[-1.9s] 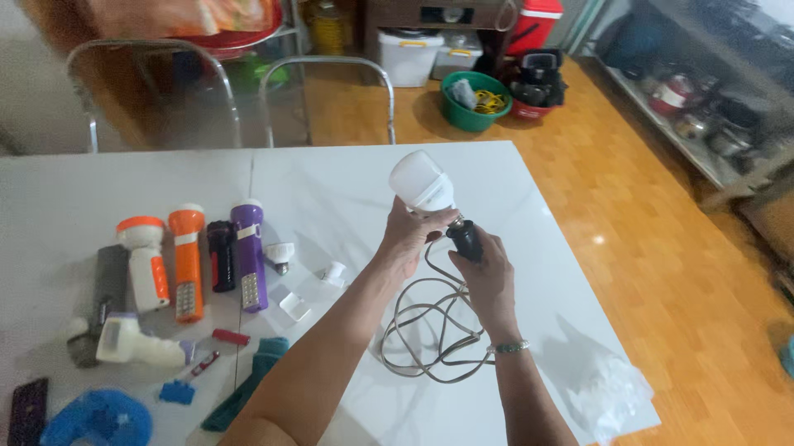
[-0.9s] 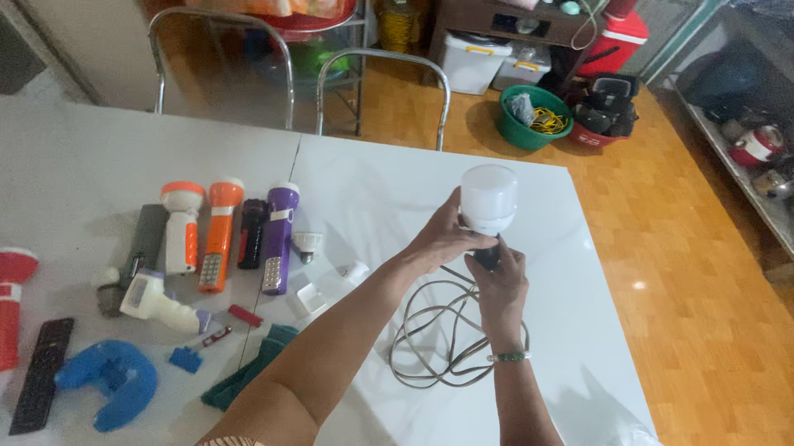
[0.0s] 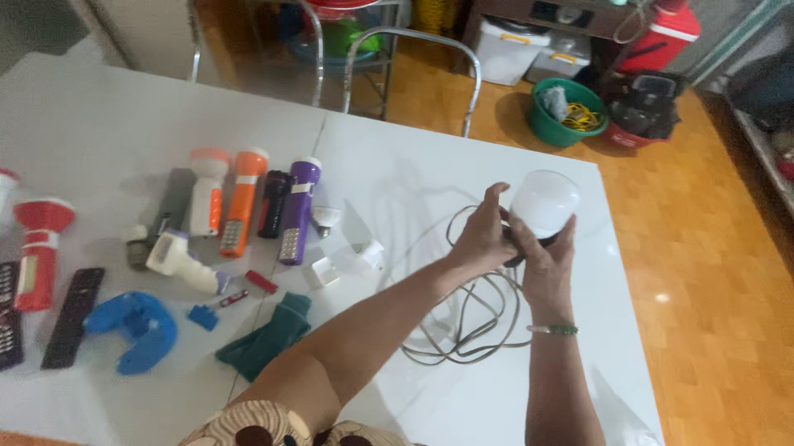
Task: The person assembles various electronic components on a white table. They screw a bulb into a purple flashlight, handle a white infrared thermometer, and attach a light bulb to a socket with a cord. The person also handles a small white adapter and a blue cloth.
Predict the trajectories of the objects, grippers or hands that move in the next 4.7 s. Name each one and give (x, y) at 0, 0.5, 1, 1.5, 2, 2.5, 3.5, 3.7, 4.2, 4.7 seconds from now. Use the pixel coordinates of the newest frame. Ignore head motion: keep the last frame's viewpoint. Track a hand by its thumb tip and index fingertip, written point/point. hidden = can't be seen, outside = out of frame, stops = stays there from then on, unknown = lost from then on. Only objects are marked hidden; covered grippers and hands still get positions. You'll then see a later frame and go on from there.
black lamp socket with cord: (516, 245) (507, 249) (496, 242) (497, 242) (499, 242) (506, 239) (508, 234) (512, 231) (505, 233) (501, 229)
left hand: (524, 244)/(503, 188) (513, 256)/(495, 210) (507, 257)/(509, 247) (511, 258)/(514, 245) (512, 258)/(514, 241) (515, 257)/(519, 237) (512, 250)/(519, 229) (513, 250)/(519, 234) (511, 250)/(517, 234) (513, 246)/(516, 226)
right hand: (516, 223)/(544, 199) (523, 225)/(551, 205) (532, 218)/(539, 193) (544, 226)/(549, 184) (538, 233)/(549, 186) (555, 230)/(566, 170) (547, 228)/(547, 163) (557, 223)/(550, 162) (556, 229)/(554, 165) (563, 223)/(569, 159)

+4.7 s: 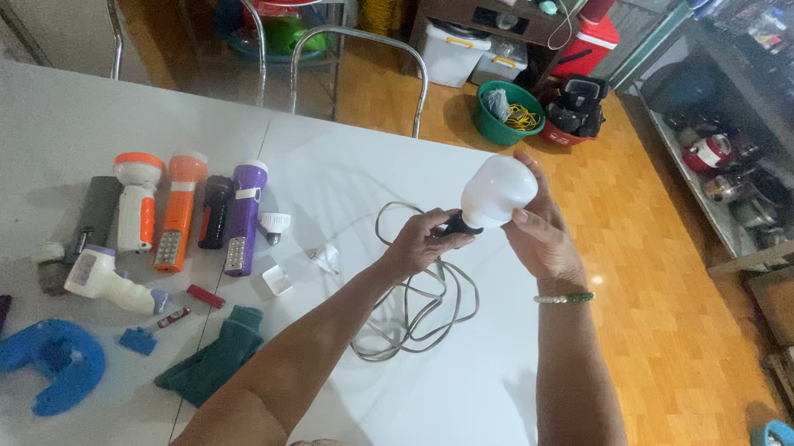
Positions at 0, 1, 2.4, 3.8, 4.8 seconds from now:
right hand: (515, 215)/(517, 154) (507, 224)/(518, 146) (510, 237)/(518, 152) (506, 225)/(523, 151) (503, 224)/(517, 156)

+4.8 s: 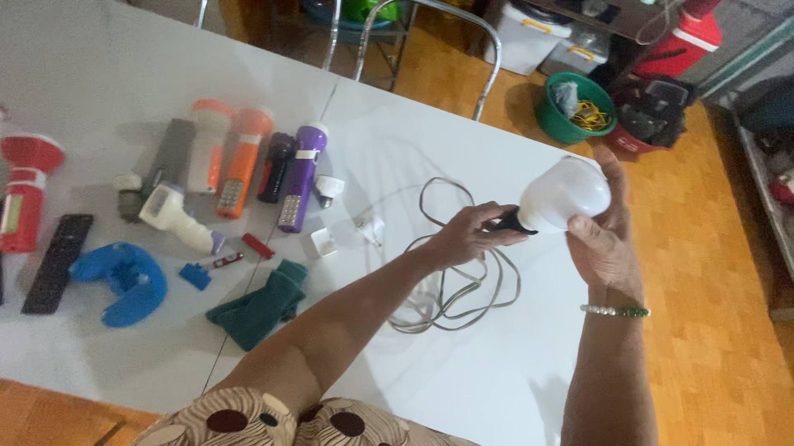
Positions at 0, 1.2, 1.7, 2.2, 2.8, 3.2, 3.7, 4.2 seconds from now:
large white light bulb: (563, 196) (571, 194) (548, 181) (508, 166) (496, 171) (494, 184) (489, 180) (483, 176)
black lamp socket with cord: (511, 222) (518, 223) (512, 219) (499, 215) (501, 214) (498, 221) (494, 211) (489, 202)
left hand: (519, 241)/(522, 215) (522, 240)/(527, 225) (524, 228)/(526, 214) (507, 213)/(505, 212) (509, 212)/(503, 224) (506, 220)/(500, 231) (499, 214)/(491, 225) (498, 207)/(481, 215)
right hand: (572, 222)/(597, 153) (569, 213)/(582, 160) (561, 221)/(564, 171) (469, 255)/(483, 229) (515, 264)/(514, 260) (517, 275)/(513, 265) (492, 226)/(491, 222) (489, 212)/(485, 213)

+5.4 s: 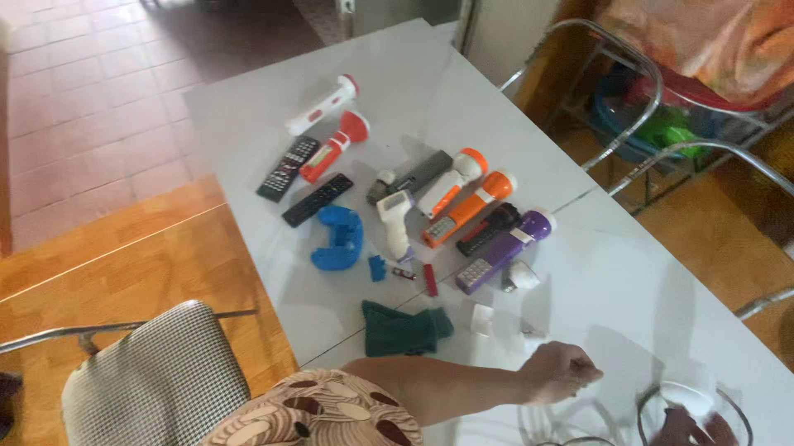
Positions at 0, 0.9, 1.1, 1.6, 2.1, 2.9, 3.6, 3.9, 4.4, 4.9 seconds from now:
large white light bulb: (689, 387) (645, 353) stops
dark gray bulb holder: (377, 193) (377, 193) (377, 197) (381, 156) (451, 216) (478, 253) (494, 254) (505, 254) (500, 257) (511, 251)
cream plug adapter: (386, 177) (386, 177) (385, 186) (392, 141) (482, 212) (495, 242) (514, 244) (528, 248) (528, 250) (535, 238)
left hand: (601, 376)/(589, 379) (390, 197)/(385, 199) (390, 205)/(384, 209) (398, 165)/(393, 164) (468, 234)/(487, 234) (487, 286)/(488, 283) (507, 274)/(503, 264) (519, 271)/(511, 263) (508, 296)/(500, 285) (519, 290)/(514, 286)
right hand: (665, 410)/(687, 417) (380, 245)/(385, 242) (384, 244)/(389, 242) (431, 229)/(432, 226) (485, 231)/(491, 212) (498, 251)/(505, 239) (513, 253)/(530, 245) (531, 253)/(535, 253) (542, 274)/(543, 252) (545, 264)/(551, 243)

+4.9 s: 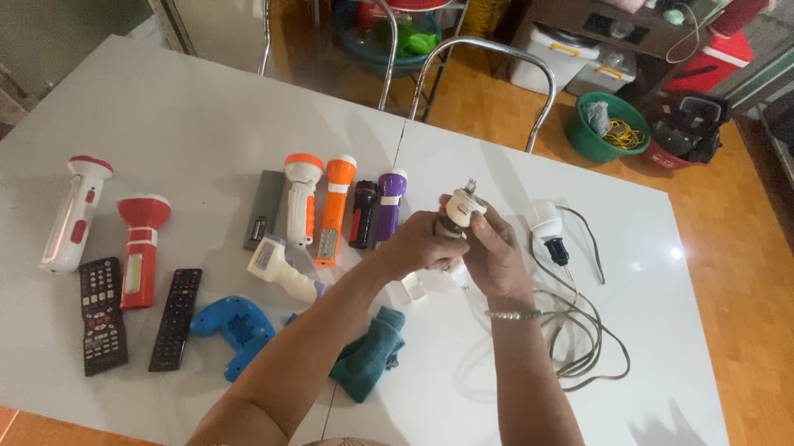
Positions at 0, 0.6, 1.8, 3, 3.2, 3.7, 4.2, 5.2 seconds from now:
dark gray bulb holder: (448, 229) (450, 233) (453, 229) (447, 219) (449, 221) (450, 217) (457, 211) (446, 210)
cream plug adapter: (463, 207) (467, 211) (464, 206) (464, 199) (465, 198) (469, 196) (474, 191) (478, 190)
left hand: (464, 251)/(456, 251) (465, 254)/(450, 256) (467, 248)/(454, 250) (465, 239)/(462, 231) (468, 242)/(460, 239) (465, 236)/(463, 232) (475, 230)/(470, 227) (473, 228)/(466, 227)
right hand: (479, 220)/(458, 197) (486, 219)/(456, 196) (485, 217)/(463, 183) (472, 203)/(478, 186) (485, 213)/(468, 186) (478, 203)/(484, 177) (479, 195)/(492, 173) (505, 186)/(489, 168)

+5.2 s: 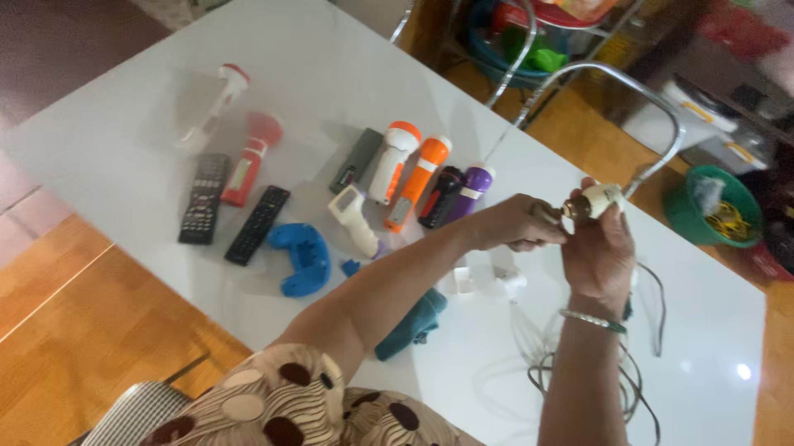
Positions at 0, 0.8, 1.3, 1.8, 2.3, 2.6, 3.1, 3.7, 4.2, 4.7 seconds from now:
dark gray bulb holder: (543, 214) (507, 228) (471, 258) (456, 246) (456, 242) (458, 232) (456, 220) (495, 192) (536, 207) (539, 219)
cream plug adapter: (593, 202) (577, 240) (546, 273) (545, 273) (548, 267) (545, 277) stops
small white LED spotlight bulb: hidden hidden (483, 226) (483, 226) (483, 226) (483, 226) (479, 230) (554, 208) (636, 208) (610, 220)
left hand: (564, 240)/(556, 237) (510, 251)/(512, 225) (482, 274)/(473, 257) (471, 259)/(458, 243) (469, 255)/(459, 234) (472, 246)/(460, 226) (470, 234)/(458, 215) (510, 209)/(503, 186) (548, 229)/(548, 195) (551, 247)/(555, 210)
right hand: (620, 208)/(606, 188) (581, 233)/(579, 224) (537, 267)/(554, 261) (532, 269)/(550, 261) (536, 265)/(565, 255) (486, 230)/(510, 227) (474, 222)/(487, 235) (549, 209)/(555, 200) (631, 222)/(653, 186) (597, 232)/(624, 196)

